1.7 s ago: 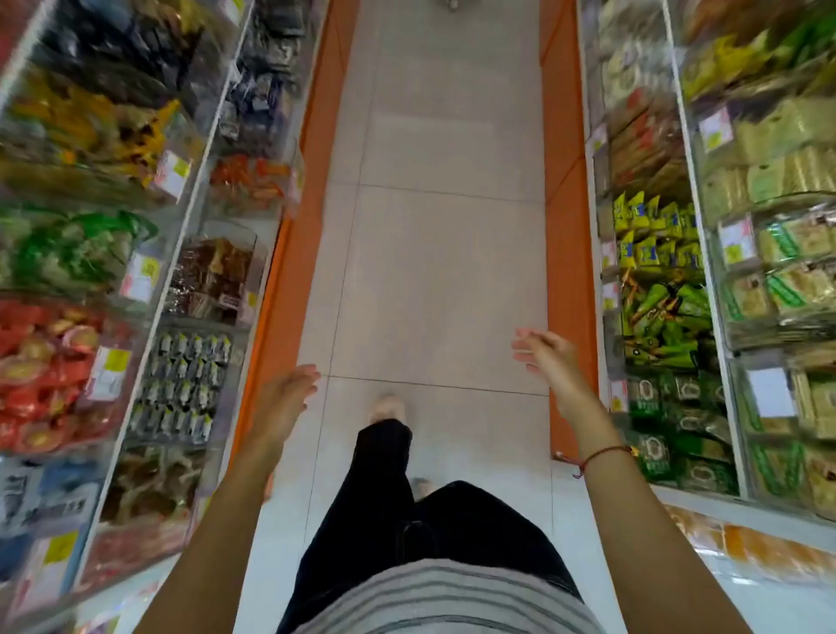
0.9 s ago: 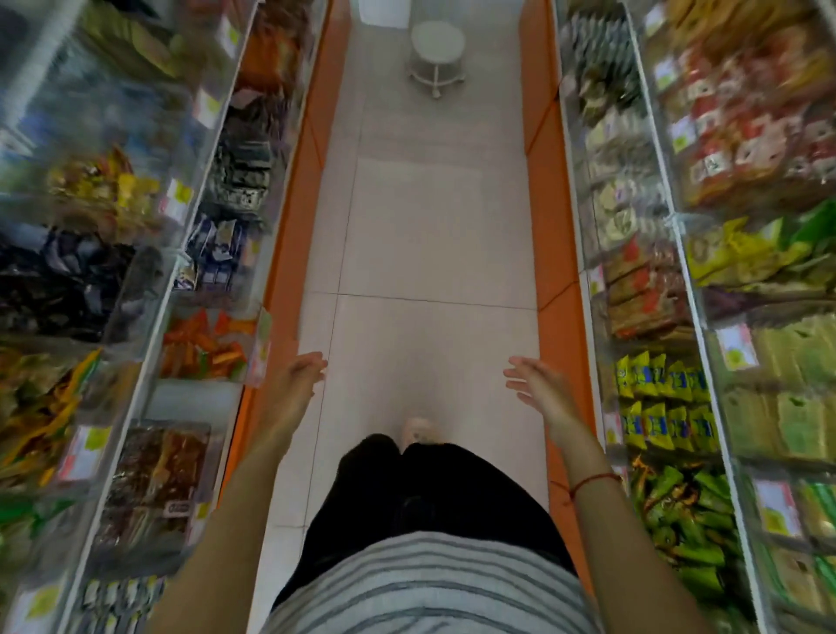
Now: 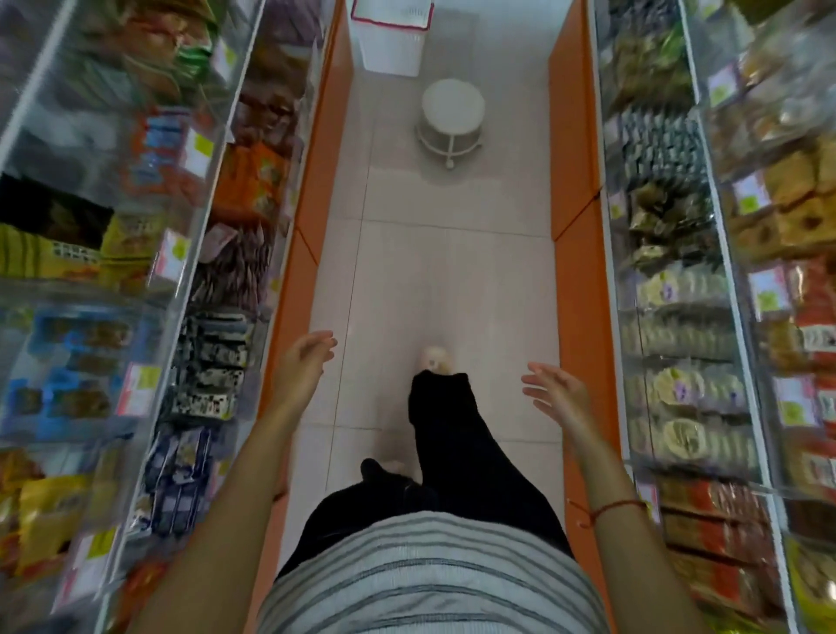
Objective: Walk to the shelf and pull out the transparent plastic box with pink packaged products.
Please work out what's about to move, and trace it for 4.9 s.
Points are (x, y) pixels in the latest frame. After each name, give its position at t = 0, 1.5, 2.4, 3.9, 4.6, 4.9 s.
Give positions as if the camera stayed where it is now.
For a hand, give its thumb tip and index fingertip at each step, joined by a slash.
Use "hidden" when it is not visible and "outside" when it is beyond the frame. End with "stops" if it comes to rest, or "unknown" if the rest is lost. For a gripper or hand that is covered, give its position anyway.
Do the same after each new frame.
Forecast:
left hand: (331, 336)/(335, 328) outside outside (300, 5)/(288, 9) outside outside/(321, 2)
right hand: (534, 368)/(526, 367) outside outside outside outside outside

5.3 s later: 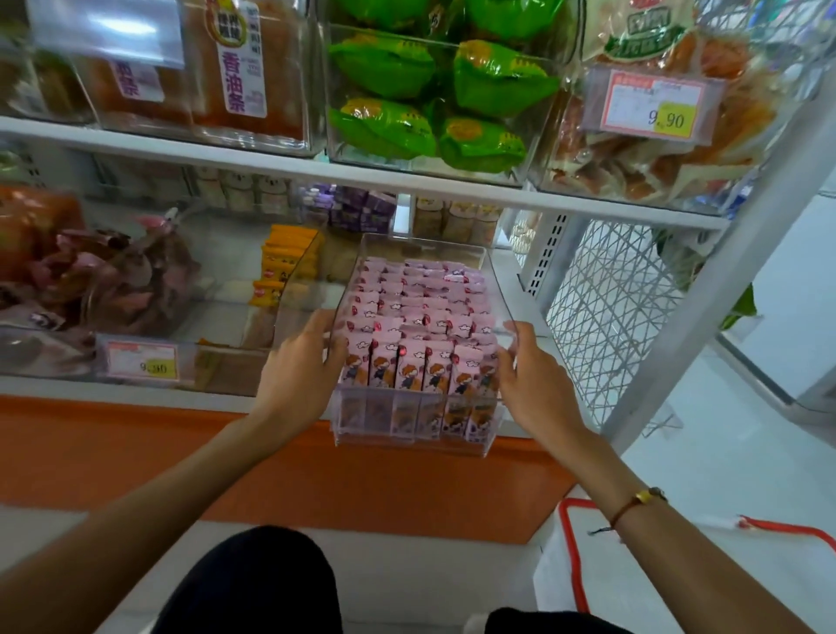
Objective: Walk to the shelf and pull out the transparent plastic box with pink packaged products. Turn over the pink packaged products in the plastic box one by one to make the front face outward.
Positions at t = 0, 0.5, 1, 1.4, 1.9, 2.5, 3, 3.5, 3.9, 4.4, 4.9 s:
pink cartoon snack packet: hidden hidden hidden (373, 264) (375, 245) (385, 308) (373, 335) (345, 310) (326, 281) (333, 295) (285, 290)
left hand: (341, 332)/(342, 322) (348, 314)/(350, 288) (342, 335)/(348, 311) (348, 298)/(350, 271) (345, 294)/(349, 280) (316, 333)/(322, 303) (343, 353)/(351, 327) (329, 338)/(328, 304) (325, 323)/(329, 282) (319, 312)/(341, 292) (292, 318)/(300, 299)
right hand: (497, 349)/(500, 324) (495, 345)/(499, 320) (447, 311)/(452, 290) (380, 260)/(378, 262) (381, 220)/(380, 230) (424, 276)/(416, 277) (416, 298)/(397, 304) (363, 292)/(354, 300) (334, 290)/(343, 277) (340, 293)/(347, 261) (294, 341)/(315, 268)

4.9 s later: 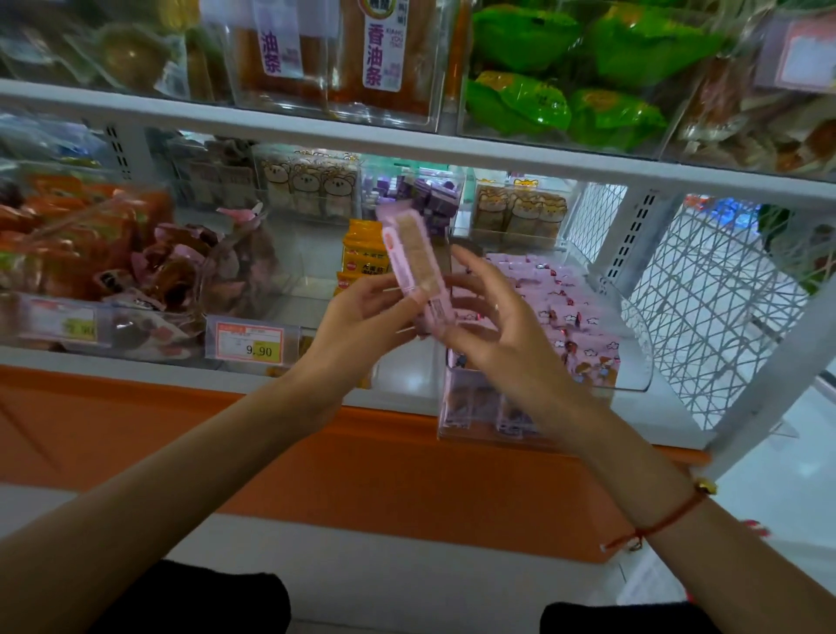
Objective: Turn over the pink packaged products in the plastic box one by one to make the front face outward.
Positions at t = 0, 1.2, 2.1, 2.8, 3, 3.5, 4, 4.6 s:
pink cartoon snack packet: (415, 265) (495, 279) (450, 216) (461, 242) hidden hidden hidden hidden
pink cartoon snack packet: hidden hidden hidden hidden hidden (459, 258) (509, 268) (487, 273)
left hand: (423, 295)/(421, 279) (496, 291)/(493, 238) (461, 209)/(447, 183) (455, 238)/(457, 223) (467, 275)/(457, 258) (453, 300)/(463, 268) (462, 268)/(457, 249) (494, 304)/(480, 262)
right hand: (428, 317)/(447, 244) (501, 314)/(509, 258) (466, 276)/(457, 259) (465, 273)/(460, 249) (462, 265)/(455, 256) (466, 241)/(461, 246) (555, 236)/(546, 235) (538, 246)/(524, 243)

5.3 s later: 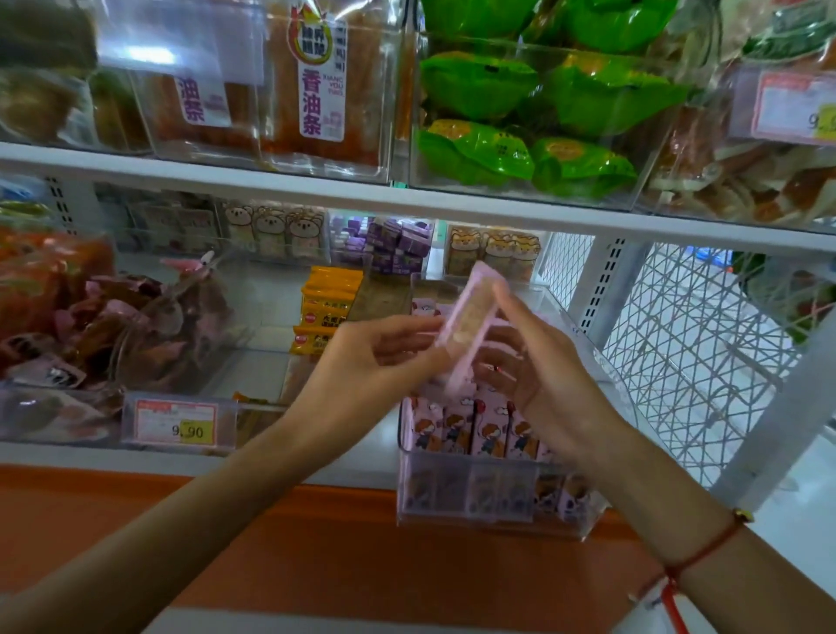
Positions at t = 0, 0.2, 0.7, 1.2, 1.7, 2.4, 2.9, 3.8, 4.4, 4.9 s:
pink cartoon snack packet: (466, 329) (448, 354) (435, 318) (413, 311) (417, 315) (363, 271) (422, 282) hidden hidden hidden
pink cartoon snack packet: hidden hidden hidden hidden hidden hidden hidden (426, 315) (465, 335) (474, 329)
left hand: (458, 354)/(461, 321) (445, 340)/(452, 381) (427, 354)/(422, 299) (408, 305)/(393, 288) (395, 298)/(392, 303) (364, 291)/(347, 261) (430, 288)/(428, 256) (423, 362)/(418, 322) (454, 365)/(436, 307) (461, 376)/(444, 323)
right hand: (491, 295)/(461, 311) (472, 306)/(456, 321) (460, 334)/(473, 279) (444, 338)/(438, 317) (465, 322)/(447, 343) (421, 316)/(422, 310) (431, 335)/(421, 317) (417, 321)/(417, 321) (520, 310)/(503, 312) (531, 300)/(503, 306)

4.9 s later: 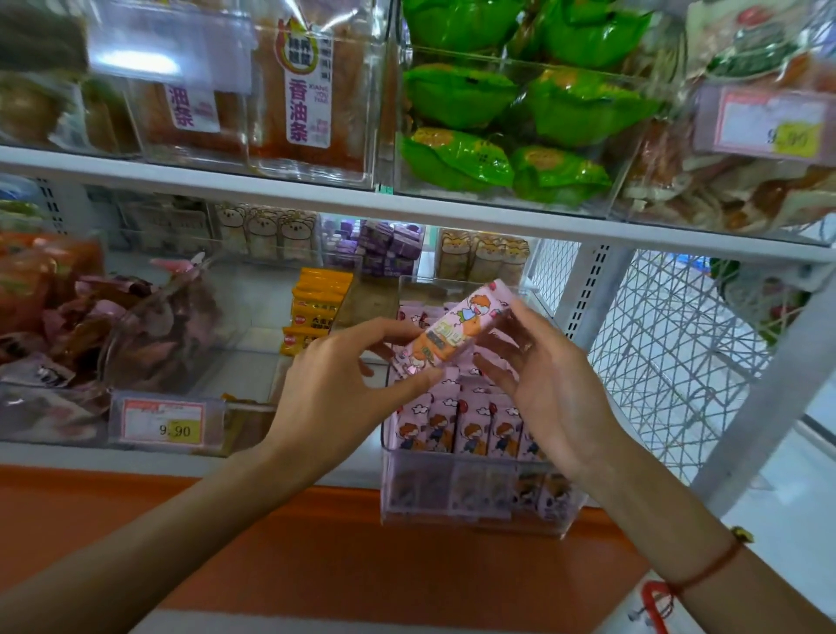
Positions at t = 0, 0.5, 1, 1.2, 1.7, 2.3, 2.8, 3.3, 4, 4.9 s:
pink cartoon snack packet: (453, 331) (444, 351) (455, 319) (464, 332) (450, 318) (453, 316) (405, 300) (382, 298) (420, 307) hidden
left hand: (440, 375)/(427, 324) (439, 381)/(433, 327) (450, 362)/(438, 300) (447, 357)/(435, 305) (423, 358)/(417, 303) (435, 357)/(420, 299) (421, 333)/(418, 312) (389, 302)/(375, 269) (434, 325)/(430, 278) (423, 303)/(417, 306)
right hand: (508, 303)/(481, 308) (477, 322)/(459, 322) (489, 309)/(476, 307) (503, 306)/(482, 318) (483, 329)/(486, 283) (472, 326)/(476, 296) (419, 364)/(445, 291) (433, 366)/(440, 318) (445, 378)/(442, 357) (446, 377)/(442, 352)

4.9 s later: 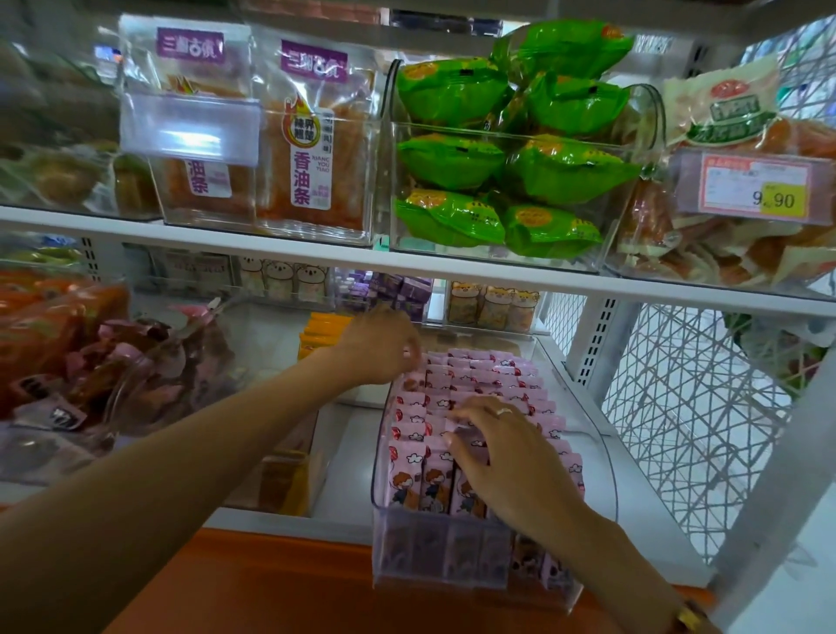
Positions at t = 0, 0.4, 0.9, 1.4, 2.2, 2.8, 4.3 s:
pink cartoon snack packet: (414, 373) (393, 355) (442, 376) (448, 381) (435, 403) (418, 375) (400, 342)
left hand: (423, 352)/(418, 354) (367, 308)/(374, 306) (368, 366)/(378, 324) (436, 422)/(431, 383) (425, 401)/(435, 406) (418, 415)/(411, 356) (406, 341)/(405, 314)
right hand: (442, 430)/(440, 402) (436, 415)/(435, 385) (423, 389)/(434, 367) (457, 382)/(447, 378) (452, 379)/(453, 358) (419, 410)/(436, 331) (422, 395)/(413, 379)

